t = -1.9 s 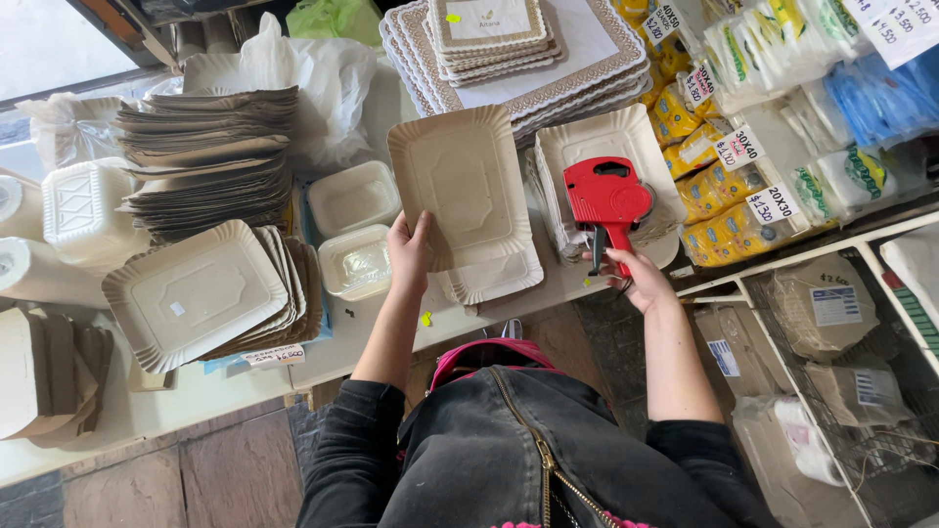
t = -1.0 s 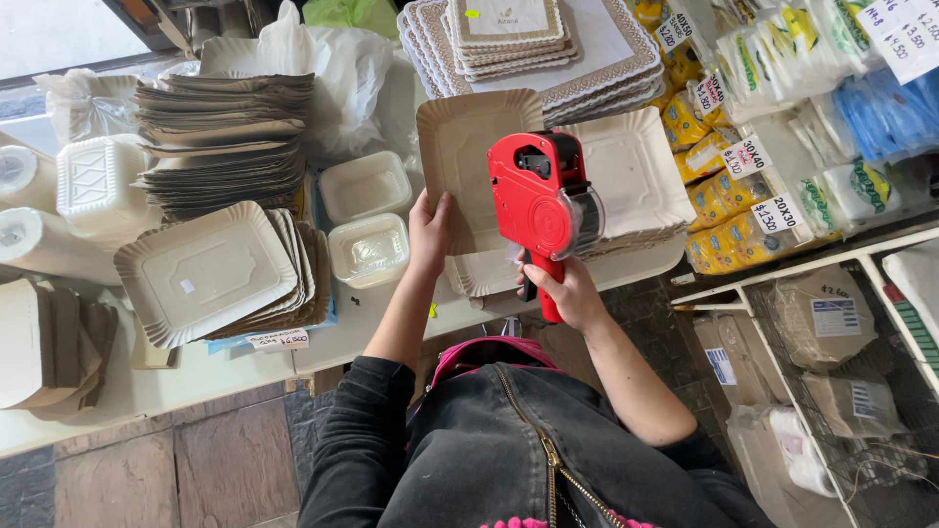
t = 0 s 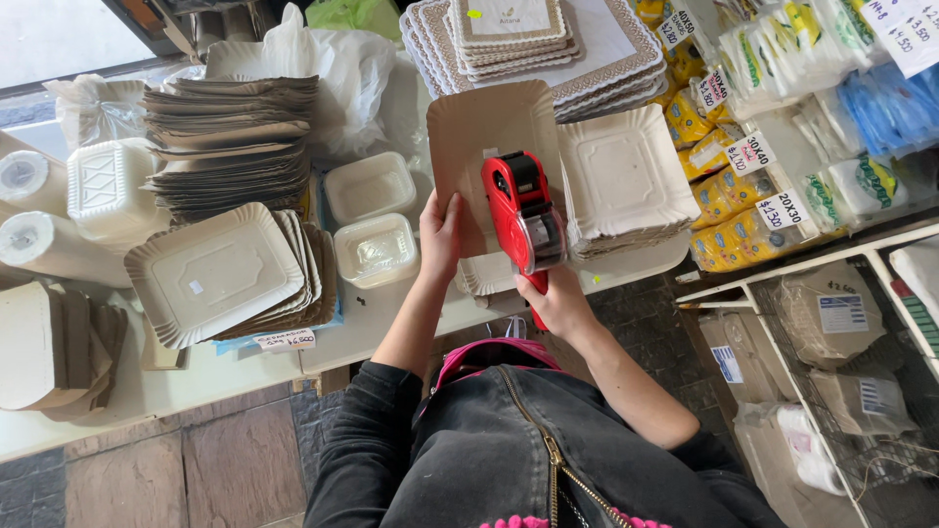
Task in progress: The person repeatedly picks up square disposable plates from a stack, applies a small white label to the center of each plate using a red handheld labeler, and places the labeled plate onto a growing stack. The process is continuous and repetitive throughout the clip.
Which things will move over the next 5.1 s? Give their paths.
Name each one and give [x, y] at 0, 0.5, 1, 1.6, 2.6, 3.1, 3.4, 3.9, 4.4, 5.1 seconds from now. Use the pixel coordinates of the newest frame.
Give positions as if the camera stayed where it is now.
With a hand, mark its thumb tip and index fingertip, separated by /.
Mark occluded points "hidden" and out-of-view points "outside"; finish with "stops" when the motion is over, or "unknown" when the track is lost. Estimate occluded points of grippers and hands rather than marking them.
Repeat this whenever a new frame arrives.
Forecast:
red handheld price labeler: [524, 220] [615, 199] [607, 176] stops
beige rectangular paper plate: [491, 164] [475, 181] [470, 211] [461, 269] [233, 268] stops
beige rectangular paper plate: [489, 271] [489, 271] [489, 271] [489, 271] [489, 271] [489, 271] [489, 271] [487, 222] [488, 205] [462, 64]
left hand: [459, 196]/[462, 183] [444, 208]/[442, 194] [431, 234]/[423, 213] [413, 267]/[400, 256] [175, 287]/[142, 260] [194, 265]/[134, 240] [422, 269]/[407, 231] [481, 277]/[466, 240] [486, 267]/[461, 234] [446, 139]/[446, 139]
right hand: [509, 273]/[523, 271] [583, 250]/[595, 253] [608, 219]/[640, 198] [523, 269]/[522, 251] [334, 275]/[343, 261] [340, 279]/[342, 238] [502, 259]/[524, 226] [523, 262]/[539, 241] [536, 241]/[556, 221] [607, 234]/[648, 211]

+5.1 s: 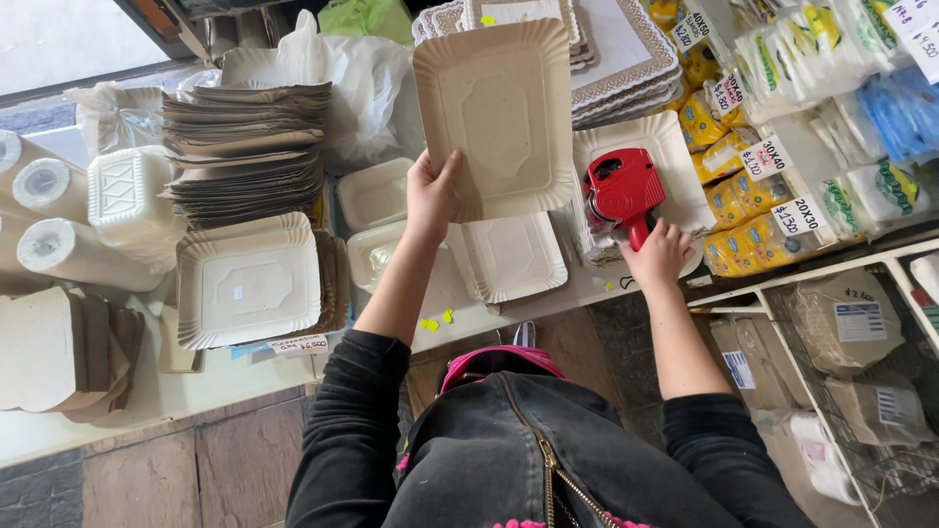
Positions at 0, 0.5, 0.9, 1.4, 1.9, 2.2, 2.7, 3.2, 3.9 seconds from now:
red handheld price labeler: [624, 189] [647, 200] [554, 198] [538, 177] [557, 229] [643, 184] [635, 185] [634, 194] [634, 194]
beige rectangular paper plate: [494, 120] [484, 149] [489, 154] [503, 155] [502, 152] [495, 157] [494, 188] [504, 257] [383, 255]
left hand: [459, 150]/[459, 150] [453, 171]/[456, 169] [462, 177]/[464, 172] [476, 176]/[480, 174] [469, 179]/[474, 179] [462, 182]/[464, 180] [462, 210]/[461, 202] [466, 258]/[436, 237] [335, 297]/[313, 281]
right hand: [620, 243]/[662, 220] [593, 263]/[605, 247] [527, 249]/[546, 230] [521, 225]/[535, 242] [548, 280]/[557, 294] [615, 241]/[617, 254] [631, 227]/[671, 211] [557, 271]/[569, 255] [517, 264]/[517, 241]

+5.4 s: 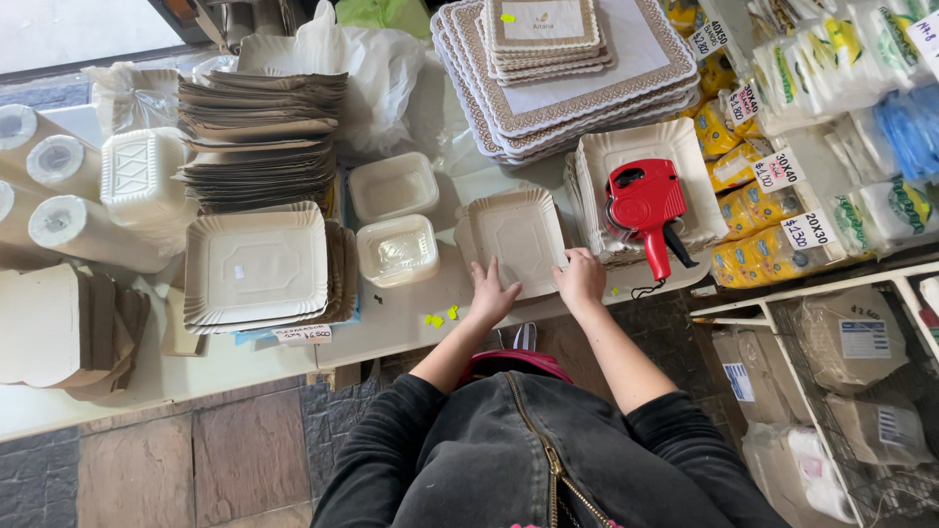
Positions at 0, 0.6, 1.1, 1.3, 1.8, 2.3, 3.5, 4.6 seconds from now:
red handheld price labeler: [646, 199] [646, 199] [649, 195] [646, 195] [622, 209] [573, 203] [667, 167] [652, 195]
beige rectangular paper plate: [519, 243] [543, 162] [532, 147] [524, 149] [514, 147] [527, 150] [516, 159] [495, 205]
left hand: [522, 286]/[491, 256] [493, 184]/[485, 170] [492, 168]/[491, 167] [486, 165]/[485, 163] [478, 164]/[479, 165] [491, 171]/[493, 171] [480, 177]/[482, 174] [443, 241]/[434, 213]
right hand: [557, 269]/[566, 253] [586, 190]/[609, 191] [646, 220]/[667, 197] [640, 247]/[678, 223] [577, 268]/[586, 244] [539, 249]/[551, 242] [657, 216]/[696, 203] [582, 219]/[596, 190]

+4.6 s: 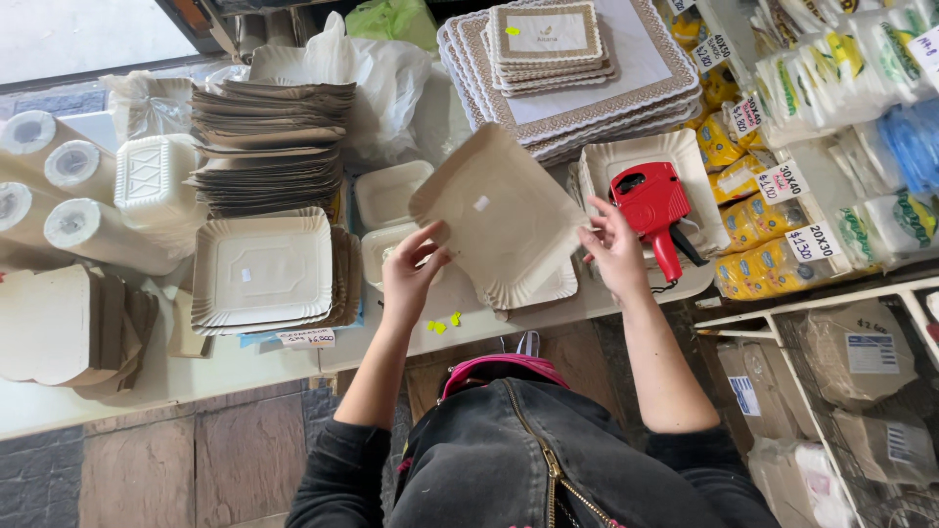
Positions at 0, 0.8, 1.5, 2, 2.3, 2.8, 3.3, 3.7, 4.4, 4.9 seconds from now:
beige rectangular paper plate: [497, 214] [253, 276] stops
beige rectangular paper plate: [549, 283] [549, 283] [549, 283] [525, 255] [528, 251] [533, 244] [526, 241] [587, 203] [527, 143] [523, 150]
left hand: [446, 249]/[438, 221] [253, 308]/[190, 312] [520, 316]/[498, 279] [505, 310]/[504, 307] [508, 304]/[503, 305] [511, 292]/[510, 294] [491, 269]/[491, 276] [488, 255]/[473, 248] [499, 179]/[496, 179] [494, 182]/[492, 184]
right hand: [584, 229]/[598, 201] [573, 272]/[582, 257] [552, 283]/[572, 261] [557, 275]/[565, 258] [580, 262]/[587, 253] [575, 270]/[583, 276] [582, 264]/[584, 267] [626, 251]/[625, 251] [644, 245]/[685, 225] [606, 249]/[614, 230]

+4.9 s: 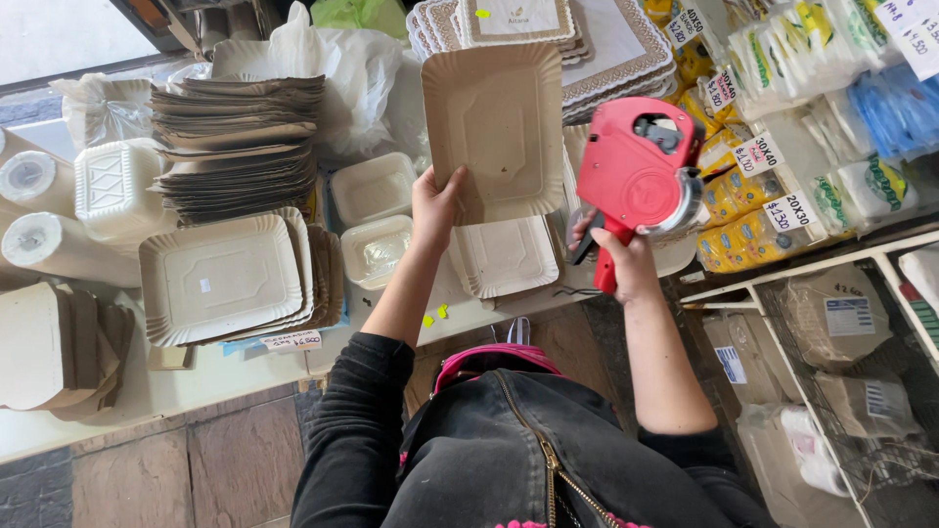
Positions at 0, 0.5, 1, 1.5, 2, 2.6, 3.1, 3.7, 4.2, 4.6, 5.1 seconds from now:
red handheld price labeler: [637, 173] [545, 189] [535, 200] [639, 174] [631, 182] stops
beige rectangular paper plate: [493, 135] [504, 140] [518, 135] [492, 151] [492, 232] [504, 261] [302, 243] [219, 284] stops
beige rectangular paper plate: [508, 255] [508, 255] [508, 255] [508, 255] [508, 255] [508, 255] [508, 255] [508, 255] [503, 236] [500, 215] [508, 193]
left hand: [467, 169]/[465, 171] [480, 177]/[480, 178] [488, 177]/[488, 171] [468, 185]/[463, 173] [465, 255]/[453, 235] [446, 267]/[434, 254] [303, 301]/[275, 290] [313, 289]/[275, 283] [497, 284]/[463, 261] [475, 242]/[461, 223] [477, 207]/[474, 203]
right hand: [583, 231]/[589, 210] [521, 237]/[525, 244] [514, 245]/[524, 257] [612, 226]/[626, 220] [631, 226]/[661, 206] [559, 275]/[566, 252] [560, 265]/[559, 249] [554, 270]/[562, 252] [534, 275]/[553, 253] [556, 240]/[570, 228] [625, 232]/[671, 212]

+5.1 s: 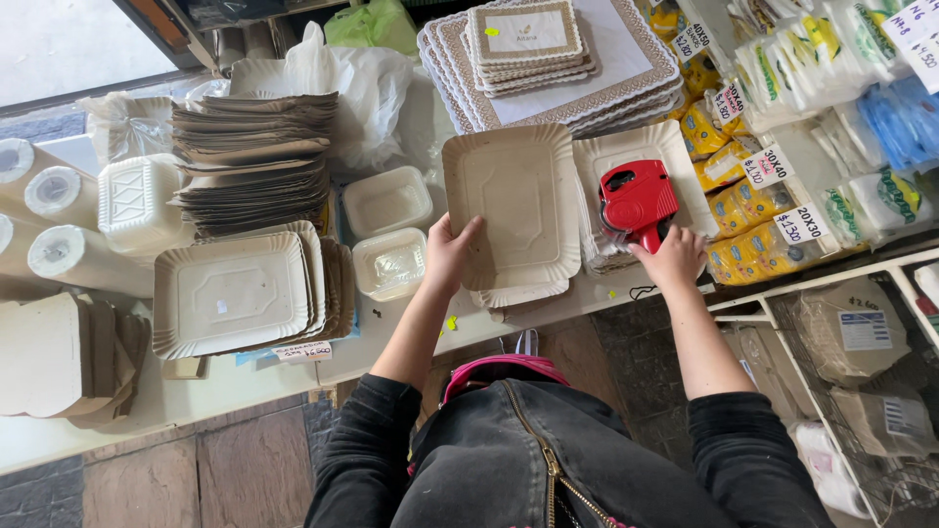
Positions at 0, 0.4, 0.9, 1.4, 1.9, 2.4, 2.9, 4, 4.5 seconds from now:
red handheld price labeler: [637, 199] [637, 198] [686, 226] [630, 261] [589, 246] [571, 240] [566, 263] [636, 200] [636, 200]
beige rectangular paper plate: [512, 205] [517, 206] [499, 198] [511, 202] [518, 206] [522, 204] [530, 197] [512, 252] [451, 259]
left hand: [483, 218]/[479, 214] [488, 216]/[484, 213] [469, 212]/[467, 211] [475, 215]/[474, 215] [488, 216]/[487, 215] [499, 217]/[497, 217] [499, 213]/[498, 215] [487, 259]/[482, 246] [423, 293]/[413, 268]
right hand: [630, 242]/[676, 222] [635, 242]/[675, 220] [630, 287]/[613, 239] [584, 310]/[596, 295] [546, 292]/[549, 286] [538, 288]/[555, 263] [544, 307]/[555, 285] [589, 248]/[631, 222] [548, 287]/[558, 253]

